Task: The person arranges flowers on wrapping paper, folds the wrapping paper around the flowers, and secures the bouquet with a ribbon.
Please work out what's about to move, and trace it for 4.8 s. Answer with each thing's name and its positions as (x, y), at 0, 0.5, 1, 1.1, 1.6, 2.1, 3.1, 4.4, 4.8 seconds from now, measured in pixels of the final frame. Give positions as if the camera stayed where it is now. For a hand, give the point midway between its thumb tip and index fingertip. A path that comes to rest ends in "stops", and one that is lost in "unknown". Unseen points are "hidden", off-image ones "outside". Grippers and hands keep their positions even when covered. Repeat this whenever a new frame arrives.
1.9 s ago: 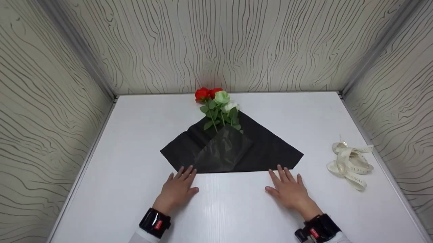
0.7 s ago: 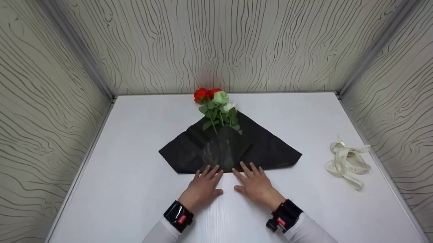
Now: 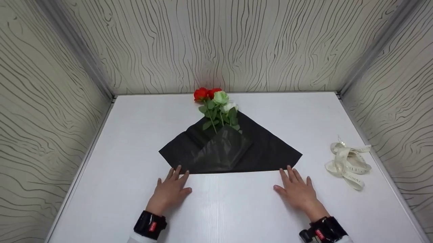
black wrapping paper: (229, 149) (229, 149) (229, 149) (229, 149) (229, 148) (229, 147) (229, 146) (240, 144) (241, 143)
left hand: (195, 186) (192, 182) (197, 176) (195, 175) (192, 168) (186, 167) (208, 164) (229, 158) (236, 161)
right hand: (283, 183) (262, 177) (247, 180) unknown

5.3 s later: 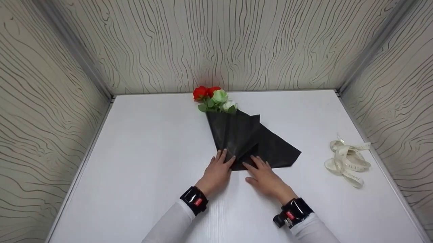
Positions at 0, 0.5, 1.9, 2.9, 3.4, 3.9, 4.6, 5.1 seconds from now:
black wrapping paper: (240, 142) (241, 141) (243, 152) stops
bunch of red and white roses: (215, 101) (215, 101) (216, 107) stops
left hand: (238, 169) (239, 174) (238, 192) (238, 192) (234, 171) (227, 156) (220, 144) (219, 144)
right hand: (250, 176) (255, 170) (248, 183) (242, 178) (244, 169) (242, 167) (237, 167) (236, 168)

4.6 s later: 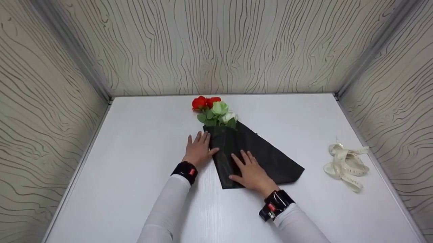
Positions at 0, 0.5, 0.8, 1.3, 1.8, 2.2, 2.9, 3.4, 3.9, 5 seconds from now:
left hand: (219, 147) (218, 147) (216, 146) (216, 146) (222, 164) (227, 186) (226, 185) (218, 162) (214, 147) (224, 183)

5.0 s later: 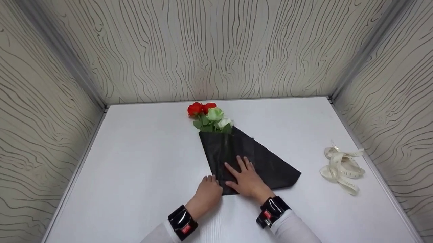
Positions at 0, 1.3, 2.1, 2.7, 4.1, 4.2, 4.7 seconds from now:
left hand: (222, 190) (218, 170) (212, 152) (214, 156) (237, 188) stops

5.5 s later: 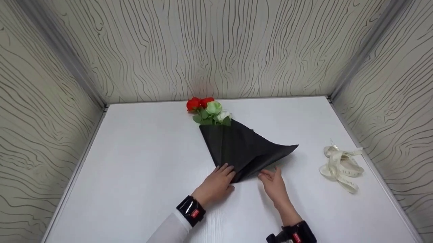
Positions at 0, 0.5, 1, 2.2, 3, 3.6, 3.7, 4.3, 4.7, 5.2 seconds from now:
black wrapping paper: (237, 151) (237, 149) (235, 147) (218, 146) (217, 149) (218, 153) (219, 155) stops
bunch of red and white roses: (210, 112) (210, 112) (210, 112) (210, 112) (210, 112) (213, 115) (215, 115) (220, 118) stops
left hand: (240, 185) (239, 184) (238, 184) (231, 191) (229, 183) (228, 188) (228, 189) (227, 195) (226, 195) (231, 190)
right hand: (273, 175) (255, 175) (251, 175) (238, 181) (237, 171) (236, 178) (236, 180) (234, 177) stops

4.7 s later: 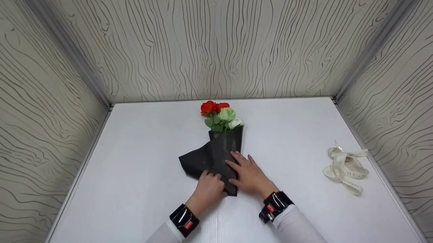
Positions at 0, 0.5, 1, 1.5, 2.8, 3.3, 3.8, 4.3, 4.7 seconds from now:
left hand: (228, 195) (233, 190) (238, 187) (240, 185) (239, 183) unknown
right hand: (233, 176) (235, 177) (240, 176) (241, 176) (251, 148) (250, 153) (245, 185) (244, 185) (245, 180)

